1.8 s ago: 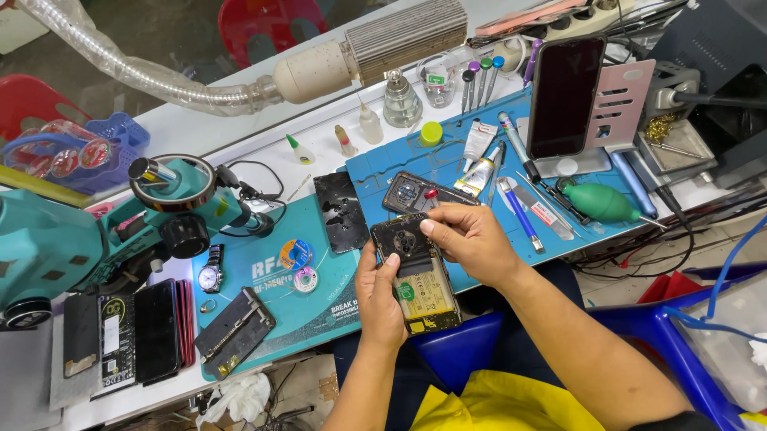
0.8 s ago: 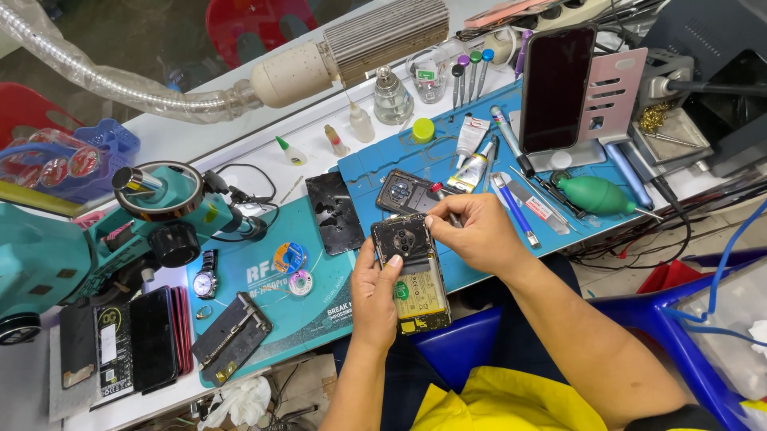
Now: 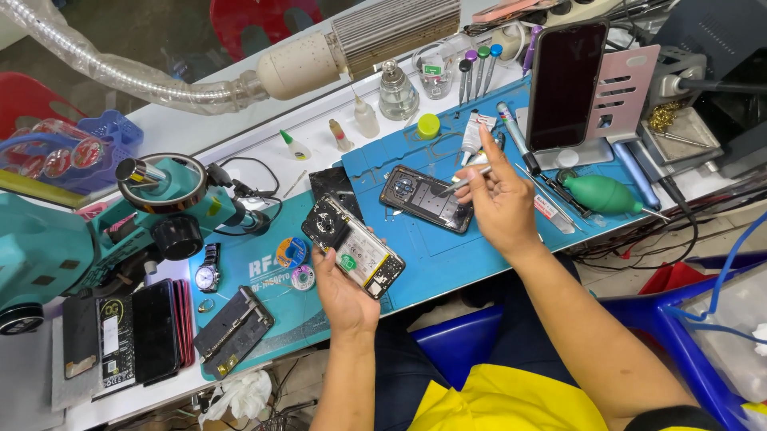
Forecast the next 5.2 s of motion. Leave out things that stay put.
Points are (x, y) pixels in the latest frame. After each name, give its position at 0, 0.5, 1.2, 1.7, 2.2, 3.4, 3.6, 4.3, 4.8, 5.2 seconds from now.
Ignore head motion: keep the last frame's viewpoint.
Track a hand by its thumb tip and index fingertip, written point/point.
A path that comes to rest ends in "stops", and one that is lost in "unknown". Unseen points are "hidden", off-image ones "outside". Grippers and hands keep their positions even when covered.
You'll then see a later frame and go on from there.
opened smartphone with exposed battery: (354, 247) (354, 245) (361, 244) (390, 234) (385, 234) (399, 231) (400, 231) (402, 243) (394, 247) (352, 239)
silver screwdriver with red cap: (467, 181) (440, 202) (434, 198) (435, 210) (438, 214) (439, 222) (437, 219) hidden hidden (452, 186)
left hand: (332, 249)/(328, 228) (341, 253)/(317, 223) (354, 247)/(345, 224) (389, 235)/(392, 226) (379, 236)/(392, 235) (432, 247)/(366, 200) (430, 248)/(365, 201) (384, 234)/(384, 229) (374, 237)/(372, 230) (329, 235)/(326, 227)
right hand: (475, 171)/(483, 130) (442, 196)/(440, 186) (444, 192)/(447, 182) (448, 199)/(454, 185) (444, 208)/(453, 190) (419, 220)/(428, 209) (417, 221)/(425, 209) (414, 228)/(398, 206) (405, 234)/(393, 214) (454, 186)/(456, 157)

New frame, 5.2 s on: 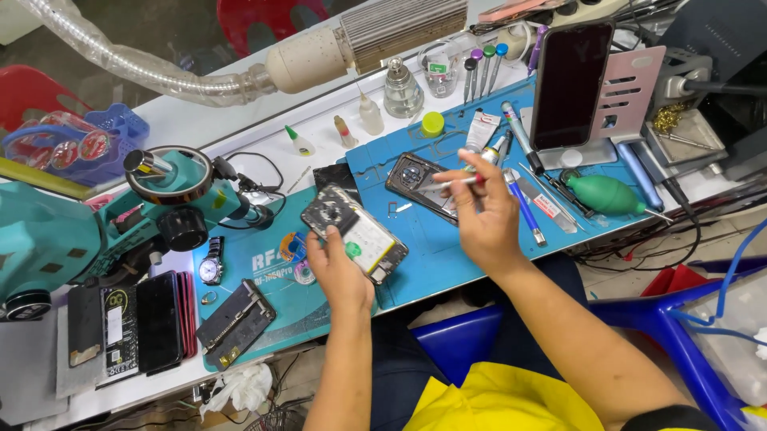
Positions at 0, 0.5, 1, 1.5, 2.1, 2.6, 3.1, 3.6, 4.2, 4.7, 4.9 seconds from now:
opened smartphone with exposed battery: (355, 235) (340, 234) (393, 236) (406, 232) (402, 229) (401, 230) (401, 231) (416, 239) (416, 239) (422, 246) (377, 241)
silver screwdriver with red cap: (455, 182) (441, 203) (452, 193) (449, 199) (456, 202) (460, 204) (456, 208) (452, 203) (444, 207) (453, 204) (479, 182)
left hand: (332, 229)/(329, 222) (314, 230)/(300, 221) (381, 226)/(383, 212) (397, 222)/(403, 223) (402, 227)/(403, 228) (401, 228)/(382, 197) (407, 232)/(383, 199) (420, 244)/(380, 209) (415, 240)/(391, 216) (424, 246)/(401, 222) (376, 241)/(348, 227)
right hand: (458, 183)/(460, 154) (446, 196)/(440, 175) (470, 184)/(474, 155) (468, 190)/(472, 160) (464, 194)/(475, 171) (459, 202)/(473, 178) (446, 209)/(451, 185) (447, 201)/(442, 167) (439, 204)/(441, 189) (447, 205)/(448, 184) (487, 170)/(492, 132)

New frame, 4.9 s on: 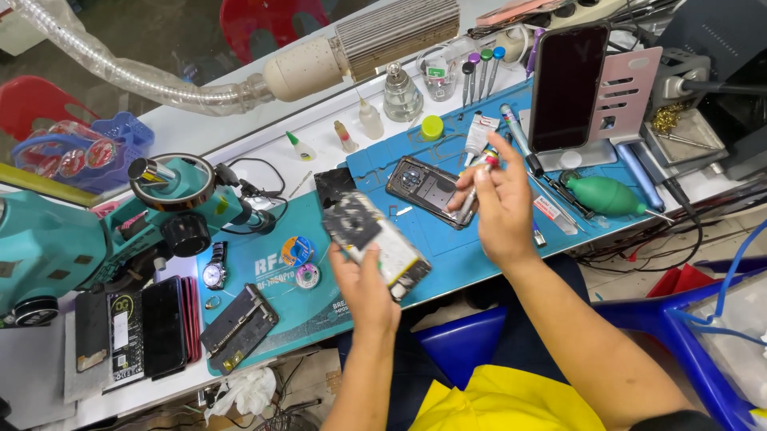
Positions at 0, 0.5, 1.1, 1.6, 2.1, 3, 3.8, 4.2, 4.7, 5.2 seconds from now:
opened smartphone with exposed battery: (376, 245) (327, 247) (303, 257) (302, 257) (332, 248) (373, 247) (402, 239) (396, 239) (397, 241) (403, 245)
silver screwdriver with red cap: (476, 186) (377, 223) (372, 229) (353, 242) (457, 180) (458, 196) (453, 208) (450, 214) (452, 213) (461, 202)
left hand: (376, 246)/(348, 232) (325, 243)/(287, 235) (303, 254)/(262, 248) (299, 258)/(259, 245) (323, 249)/(299, 231) (365, 243)/(365, 225) (397, 232)/(406, 233) (399, 238)/(404, 242) (414, 246)/(392, 211) (419, 259)/(375, 205)
right hand: (484, 174)/(488, 137) (381, 218)/(375, 199) (379, 240)/(364, 235) (368, 250)/(351, 246) (447, 186)/(431, 161) (465, 190)/(475, 153) (467, 199)/(476, 157) (460, 206)/(468, 160) (444, 214)/(455, 176) (445, 201)/(454, 186)

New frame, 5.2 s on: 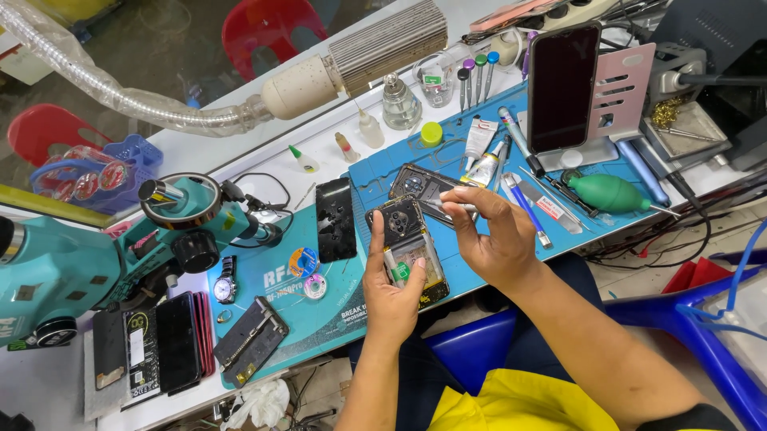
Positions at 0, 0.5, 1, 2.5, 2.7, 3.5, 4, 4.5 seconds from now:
opened smartphone with exposed battery: (407, 251) (411, 254) (414, 255) (422, 258) (424, 257) (417, 261) (411, 235) (428, 242)
silver screwdriver with red cap: (461, 207) (449, 207) (466, 204) (472, 185) (459, 202) (446, 252) (441, 225) (492, 228)
left hand: (424, 264)/(377, 214) (420, 263)/(373, 213) (424, 264)/(362, 215) (430, 262)/(364, 212) (434, 263)/(412, 226) (426, 268)/(429, 270) (424, 239)/(425, 242) (431, 242)/(438, 247)
right hand: (445, 207)/(453, 191) (444, 209)/(433, 183) (465, 209)/(472, 168) (464, 188)/(456, 193) (447, 214)/(442, 212) (441, 269)/(427, 259) (446, 243)/(431, 236) (490, 230)/(488, 197)

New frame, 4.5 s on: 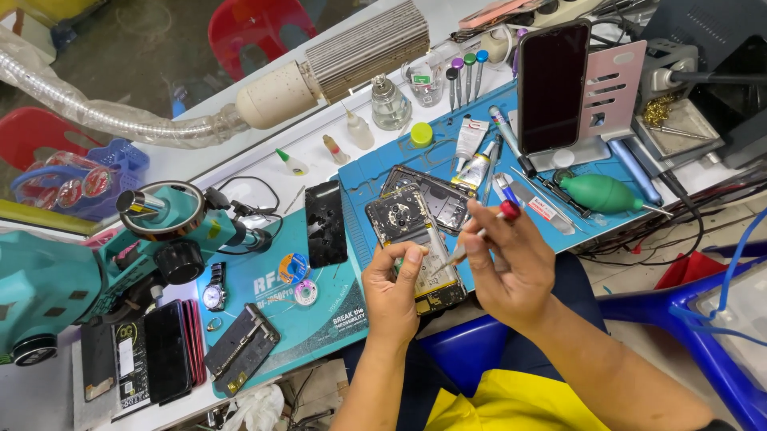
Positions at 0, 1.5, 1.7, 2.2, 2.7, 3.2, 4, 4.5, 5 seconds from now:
opened smartphone with exposed battery: (415, 249) (418, 259) (418, 260) (419, 260) (413, 261) (410, 265) (408, 265) (385, 270) (345, 265)
silver screwdriver with red cap: (477, 237) (476, 212) (476, 212) (447, 223) (447, 215) (447, 207) (448, 212) (455, 197) (426, 219)
left hand: (418, 250)/(425, 253) (422, 268)/(383, 219) (423, 268)/(384, 219) (419, 266)/(383, 219) (415, 262)/(358, 218) (410, 267)/(347, 224) (409, 269)/(349, 227) (385, 274)/(317, 237) (339, 271)/(285, 243)
right hand: (475, 239)/(472, 205) (464, 215)/(502, 191) (465, 216)/(498, 192) (447, 225)/(445, 211) (454, 215)/(458, 172) (460, 212)/(452, 180) (439, 213)/(446, 197) (454, 198)/(467, 162) (426, 217)/(426, 209)

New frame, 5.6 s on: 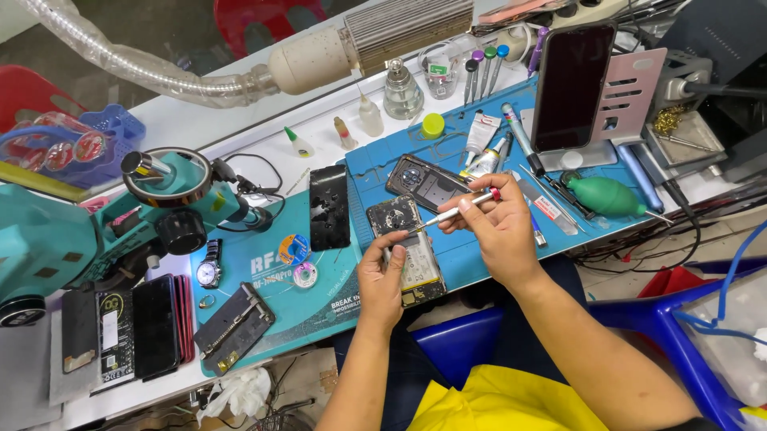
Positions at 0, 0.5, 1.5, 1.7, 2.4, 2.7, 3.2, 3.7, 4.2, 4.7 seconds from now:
opened smartphone with exposed battery: (405, 251) (408, 244) (409, 238) (418, 242) (427, 253) (427, 259) (428, 263) (426, 262) (357, 245) (381, 250)
silver screwdriver with red cap: (455, 211) (464, 218) (476, 213) (474, 211) (449, 212) (445, 209) (440, 204) (436, 199) (438, 203) (450, 200)
left hand: (415, 246)/(419, 234) (410, 241)/(411, 241) (422, 243)/(396, 211) (423, 245)/(371, 200) (437, 253)/(382, 207) (428, 260)/(371, 221) (434, 261)/(376, 223) (427, 262)/(366, 225) (356, 246)/(289, 227) (382, 248)/(372, 224)
right hand: (465, 201)/(472, 188) (476, 210)/(484, 194) (480, 207)/(498, 194) (471, 211)/(493, 199) (436, 217)/(443, 183) (415, 216)/(409, 206) (418, 209)/(414, 198) (432, 207)/(429, 179) (437, 203)/(442, 199) (459, 196)/(472, 187)

